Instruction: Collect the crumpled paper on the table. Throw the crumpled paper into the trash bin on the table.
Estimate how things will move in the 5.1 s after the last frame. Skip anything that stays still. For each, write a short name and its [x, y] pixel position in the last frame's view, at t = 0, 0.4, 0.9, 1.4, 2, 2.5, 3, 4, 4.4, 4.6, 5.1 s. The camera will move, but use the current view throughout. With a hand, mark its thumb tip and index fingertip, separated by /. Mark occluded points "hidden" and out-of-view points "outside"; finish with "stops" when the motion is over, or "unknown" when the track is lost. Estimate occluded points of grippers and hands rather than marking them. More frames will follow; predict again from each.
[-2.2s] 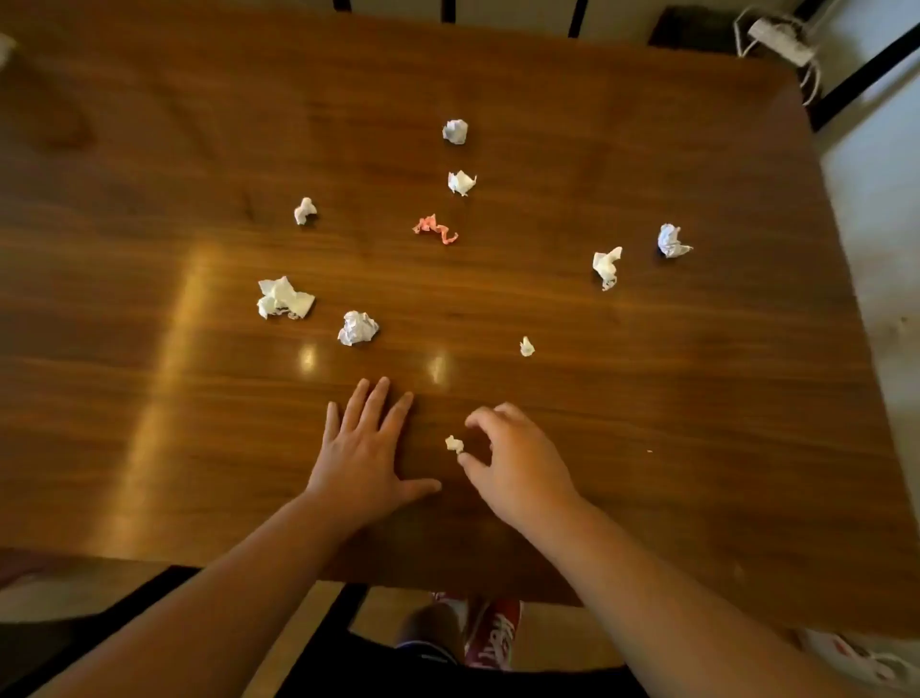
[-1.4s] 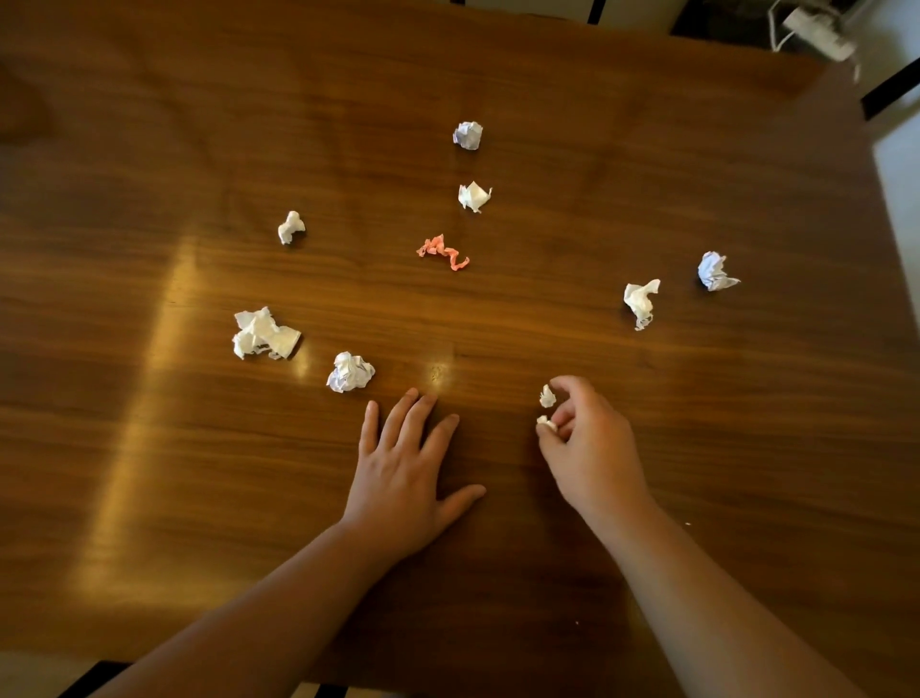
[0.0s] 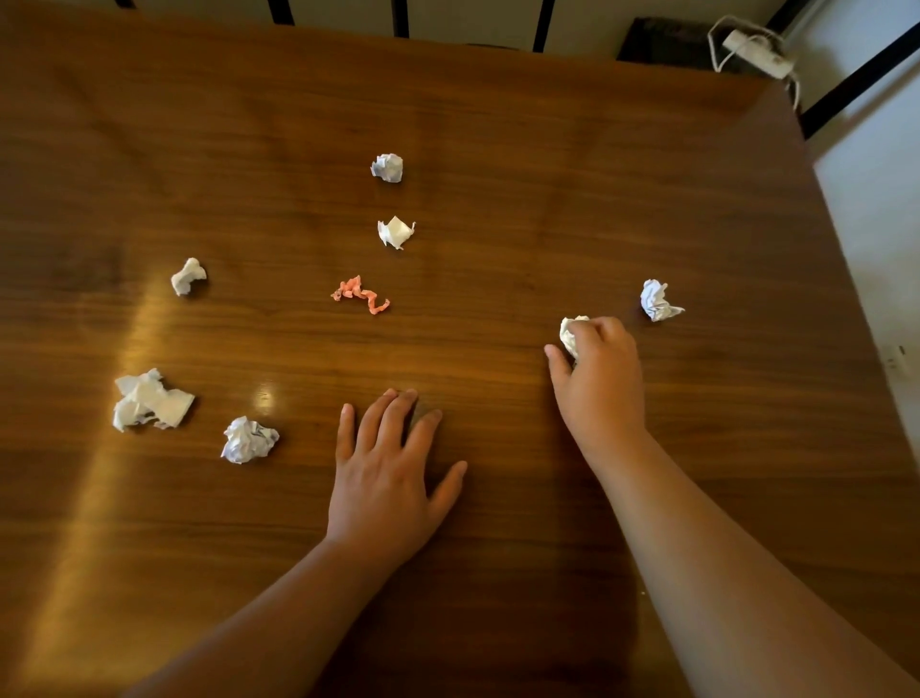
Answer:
twisted white crumpled tissue: [572, 335] [563, 332] [558, 359] [552, 390] [552, 391] [623, 500] [582, 688] outside hidden hidden hidden
small oblong white paper wad: [188, 276] [188, 276] [188, 276] [188, 276] [188, 276] [206, 269] hidden hidden hidden hidden hidden
left hand: [460, 461]/[434, 412] [460, 461]/[433, 414] [452, 458]/[441, 414] [393, 242]/[398, 205] [213, 271]/[200, 269] [198, 275]/[190, 263] [103, 336]/[132, 403] unknown
right hand: [553, 346]/[568, 326] [576, 335]/[562, 329] [519, 323]/[514, 325] [544, 347]/[523, 358] [543, 351]/[524, 360] [679, 438]/[645, 445] [535, 562]/[522, 608] outside unknown

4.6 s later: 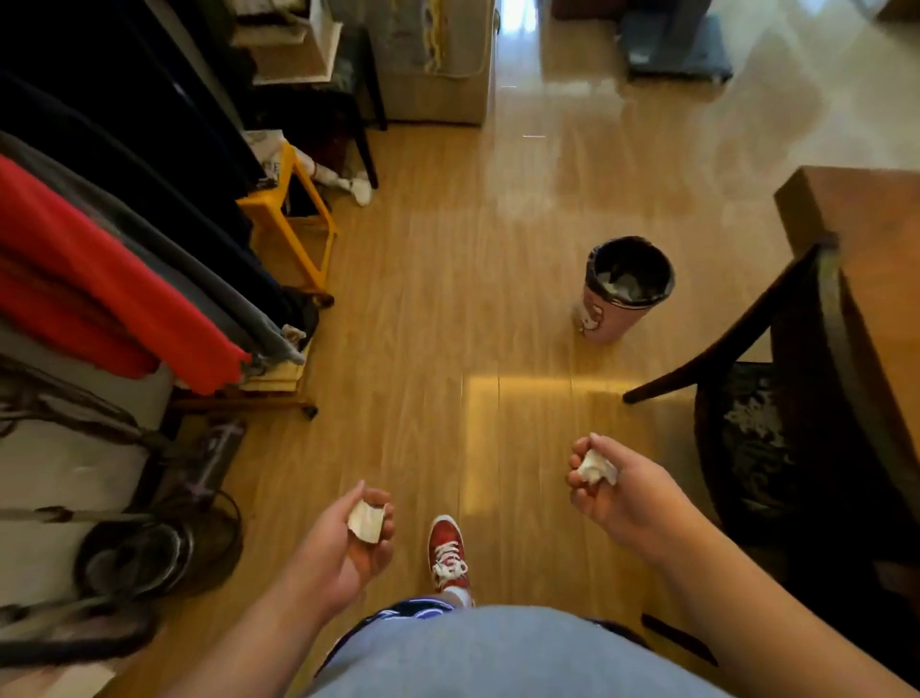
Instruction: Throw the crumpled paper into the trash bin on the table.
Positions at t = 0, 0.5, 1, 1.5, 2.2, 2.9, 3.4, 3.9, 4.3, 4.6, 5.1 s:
twisted white crumpled tissue: [597, 468] [589, 336] [562, 158] [536, 68] [668, 55] outside [842, 41] outside outside outside outside
squarish white crumpled tissue: [367, 521] [409, 263] [400, 155] [409, 56] outside outside outside outside outside outside outside
left hand: [370, 485]/[385, 501] [408, 257]/[424, 263] [396, 160]/[410, 160] [408, 70]/[419, 68] outside outside outside outside outside outside outside
right hand: [588, 439]/[575, 447] [580, 316]/[569, 326] [553, 147]/[547, 151] [534, 62]/[527, 60] [674, 53]/[666, 45] outside [858, 45]/[847, 37] outside outside outside outside

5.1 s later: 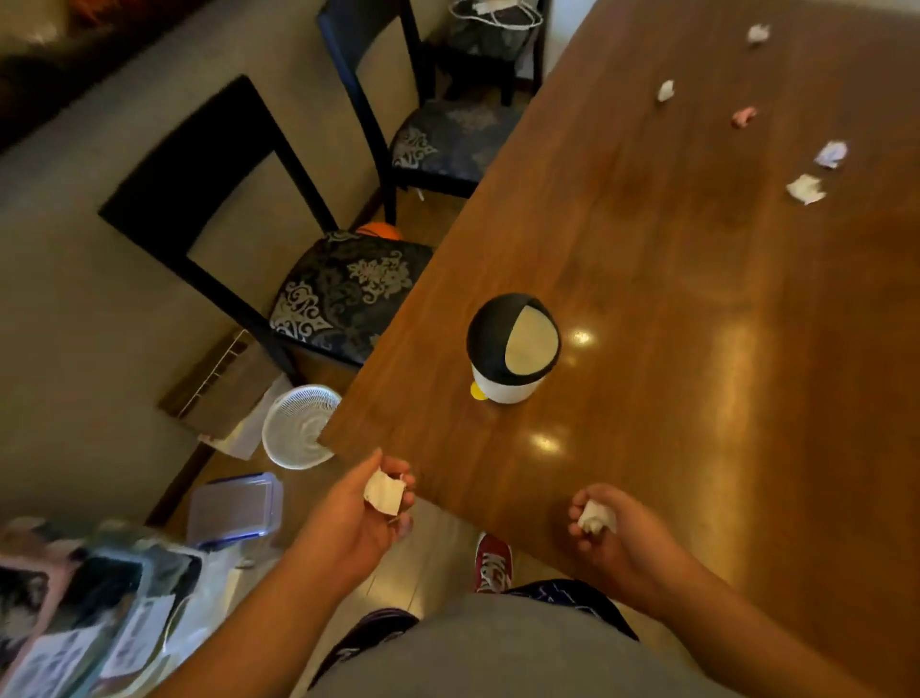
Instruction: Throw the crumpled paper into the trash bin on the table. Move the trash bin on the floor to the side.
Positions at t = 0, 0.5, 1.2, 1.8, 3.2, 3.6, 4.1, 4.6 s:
twisted white crumpled tissue: [597, 518] [713, 302] hidden hidden hidden hidden hidden hidden
squarish white crumpled tissue: [384, 492] [408, 384] [461, 322] hidden hidden hidden hidden hidden
left hand: [387, 449]/[408, 469] [417, 349]/[432, 367] [485, 289]/[494, 305] [560, 352]/[571, 319] outside outside outside outside
right hand: [586, 492]/[573, 502] [732, 282]/[712, 270] [618, 408]/[603, 413] [616, 481]/[604, 491] outside outside outside outside

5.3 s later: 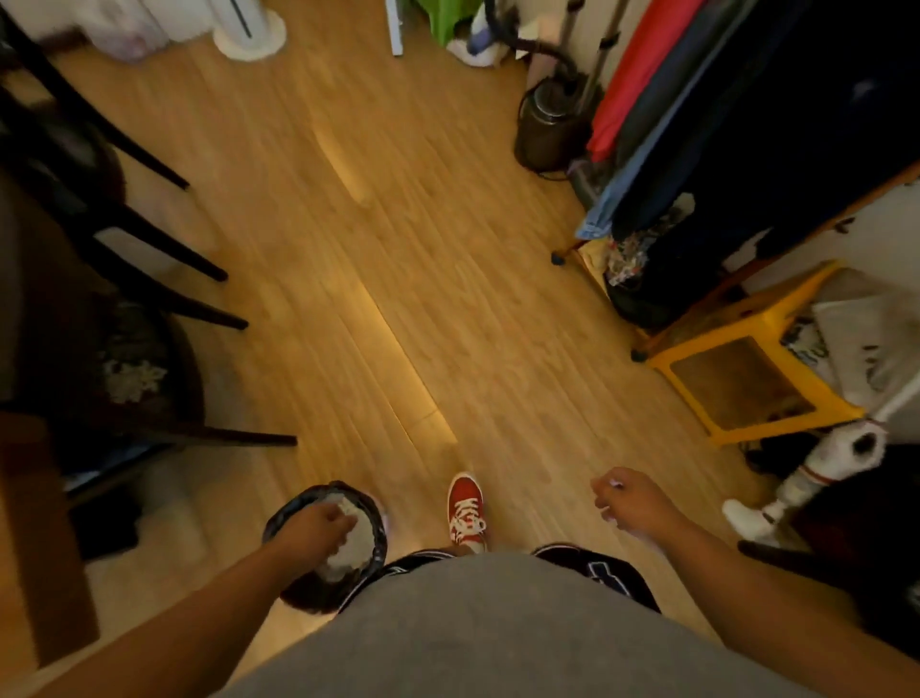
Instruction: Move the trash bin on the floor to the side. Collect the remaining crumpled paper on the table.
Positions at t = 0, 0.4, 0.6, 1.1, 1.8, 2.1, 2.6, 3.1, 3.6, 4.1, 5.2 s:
left hand: [353, 518]/[350, 533] [388, 339]/[391, 354] [365, 276]/[371, 289] [292, 297]/[296, 311] [171, 63]/[180, 80] [138, 63]/[148, 73] outside outside outside outside outside
right hand: [593, 487]/[598, 500] [610, 378]/[620, 382] [580, 298]/[589, 300] [394, 135]/[403, 143] [346, 35]/[359, 42] outside outside outside outside outside outside

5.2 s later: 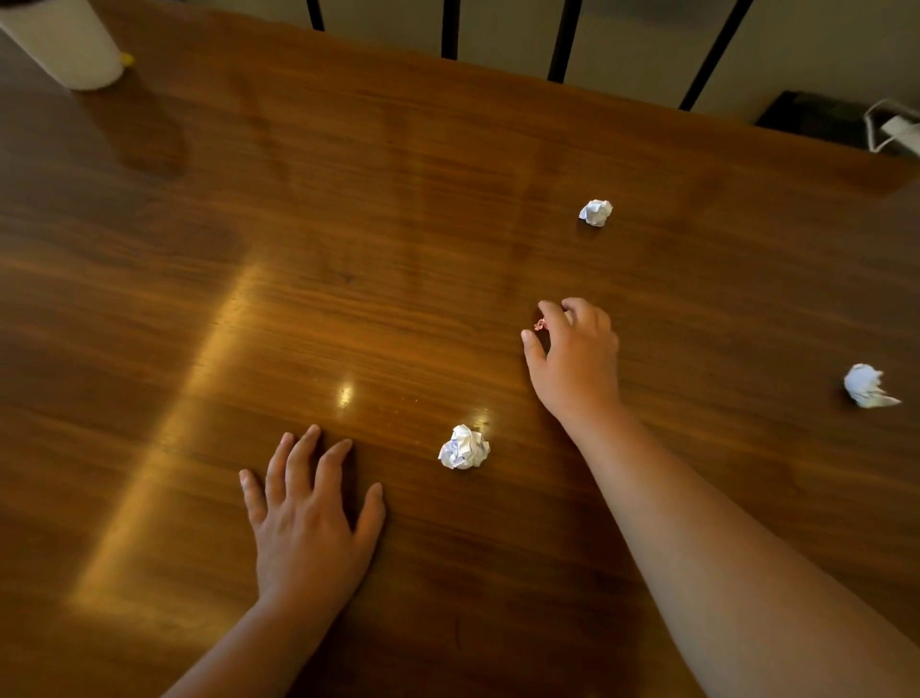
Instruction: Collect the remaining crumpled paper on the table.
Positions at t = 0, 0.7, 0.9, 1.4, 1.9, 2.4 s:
large white crumpled tissue: hidden [612, 491] [638, 555] [686, 648] outside outside
orange crumpled paper strip: [542, 324] [595, 446] [614, 490] [674, 627] outside outside
white crumpled paper ball: [464, 448] [464, 448] [464, 448] [479, 488] outside outside
left hand: [379, 490]/[348, 449] [472, 494]/[446, 444] [498, 473]/[470, 408] [519, 486]/[505, 493] outside outside
right hand: [529, 328]/[544, 306] [599, 452]/[609, 461] [619, 508]/[627, 512] [701, 572]/[667, 606] outside outside

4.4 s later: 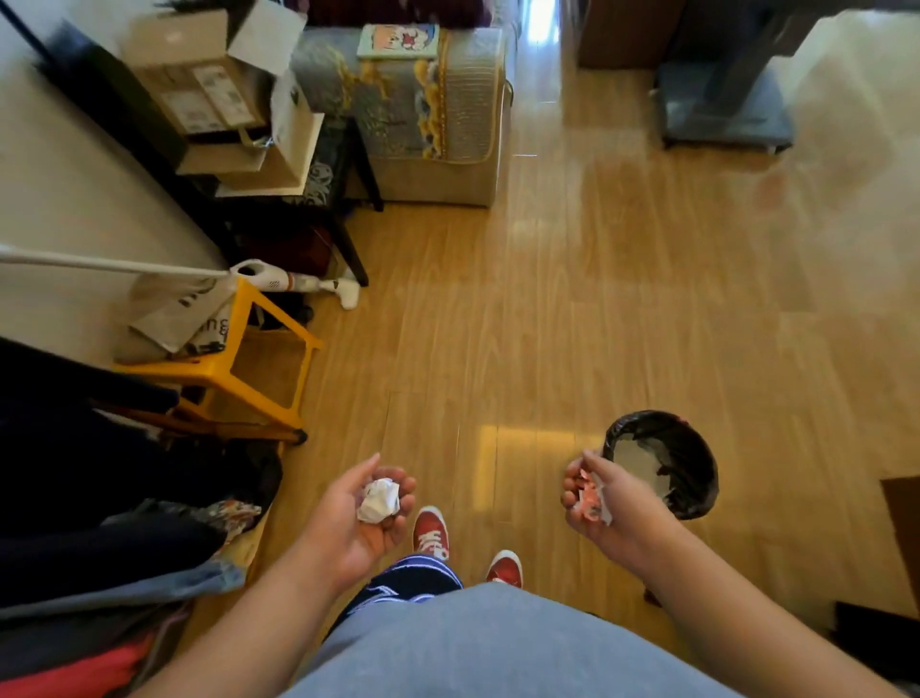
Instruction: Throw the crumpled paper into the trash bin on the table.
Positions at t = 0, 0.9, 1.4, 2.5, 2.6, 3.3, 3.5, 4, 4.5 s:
large white crumpled tissue: [602, 504] [703, 291] [800, 198] outside outside outside outside outside hidden
orange crumpled paper strip: [589, 498] [693, 287] [792, 194] outside outside outside outside outside outside
white crumpled paper ball: [378, 499] [565, 178] [666, 114] outside outside outside outside outside outside
left hand: [385, 458]/[404, 477] [577, 163]/[586, 171] [674, 106]/[687, 110] outside outside outside outside outside outside
right hand: [580, 452]/[569, 472] [695, 266]/[687, 267] [794, 179]/[789, 175] outside outside outside outside outside outside

